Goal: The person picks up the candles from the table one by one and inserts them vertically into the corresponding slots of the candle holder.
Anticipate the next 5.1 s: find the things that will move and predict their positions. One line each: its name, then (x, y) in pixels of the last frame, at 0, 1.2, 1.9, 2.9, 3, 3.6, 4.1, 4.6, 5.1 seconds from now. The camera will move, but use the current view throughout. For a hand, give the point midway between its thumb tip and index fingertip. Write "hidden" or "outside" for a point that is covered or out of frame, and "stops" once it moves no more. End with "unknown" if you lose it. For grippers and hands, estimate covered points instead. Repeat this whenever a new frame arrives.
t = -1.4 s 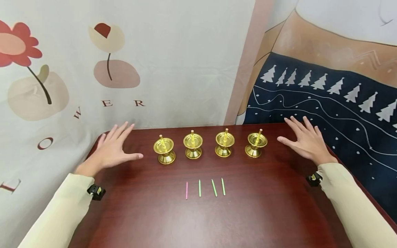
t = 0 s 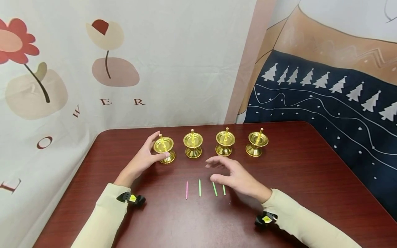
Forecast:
thin pink candle: (187, 189) (186, 188) (184, 189) (183, 187) (182, 186) (179, 172) (175, 164) (171, 149) (166, 135)
right hand: (203, 170) (180, 193) (181, 193) (182, 190) (181, 190) (178, 177) (172, 167) (167, 153) (161, 140)

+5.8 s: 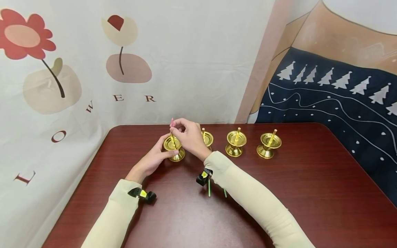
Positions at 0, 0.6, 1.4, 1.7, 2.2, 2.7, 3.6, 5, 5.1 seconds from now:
left hand: (170, 142) (169, 143) (170, 143) (169, 141) (169, 140) (169, 140) (188, 153) (196, 141) (196, 141)
right hand: (165, 128) (165, 129) (166, 131) (172, 137) (191, 156) (209, 173) (203, 191) stops

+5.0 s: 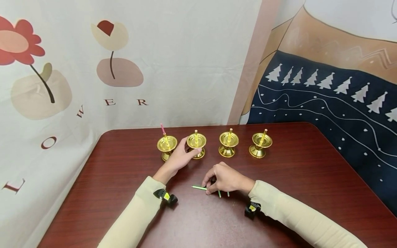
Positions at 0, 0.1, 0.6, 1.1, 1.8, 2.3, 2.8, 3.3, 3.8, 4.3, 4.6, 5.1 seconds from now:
thin green candle: (200, 187) (199, 189) (200, 188) (201, 170) (200, 143) (198, 128) (198, 123) (197, 124) (196, 124) stops
right hand: (199, 191) (199, 192) (201, 188) (203, 175) (195, 148) (193, 134) (192, 129) (191, 129) (191, 129) (191, 129) (191, 129) (200, 135)

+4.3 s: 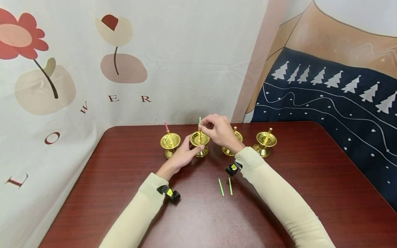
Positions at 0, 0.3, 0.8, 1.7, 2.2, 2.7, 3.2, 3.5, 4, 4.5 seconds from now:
left hand: (194, 140) (194, 140) (194, 140) (192, 149) (212, 154) (221, 145) (227, 138) (228, 137) (225, 139) (224, 139)
right hand: (195, 127) (195, 127) (204, 133) (217, 184) (216, 191) (215, 193) (217, 194) (217, 193) (219, 190) (226, 183)

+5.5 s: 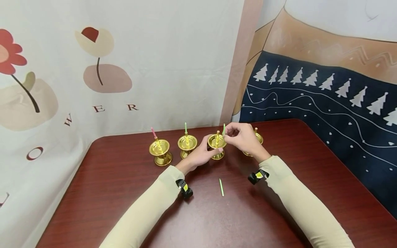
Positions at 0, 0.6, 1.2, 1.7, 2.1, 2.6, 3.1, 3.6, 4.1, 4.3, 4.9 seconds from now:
thin green candle: (224, 131) (221, 125) stops
left hand: (212, 142) (212, 142) (212, 142) (212, 142) (212, 142) (212, 142) (211, 140) (211, 140) (211, 142) (210, 145) (216, 162)
right hand: (220, 136) (215, 128) (214, 129) (213, 130) (213, 131) (213, 133) (220, 144) (222, 168) (216, 188) stops

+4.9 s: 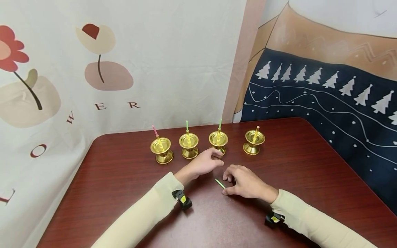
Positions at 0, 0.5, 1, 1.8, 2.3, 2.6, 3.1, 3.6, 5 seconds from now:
thin green candle: (221, 184) (220, 186) (220, 187) (231, 186) (243, 187) (253, 179) (259, 150) (259, 124) (250, 122)
left hand: (218, 160) (231, 160) (239, 148) (243, 138) (246, 136) (250, 136) (247, 136) (244, 136) (239, 136)
right hand: (219, 188) (221, 187) (220, 187) (233, 187) (248, 188) (256, 182) (257, 155) (254, 130) (244, 125)

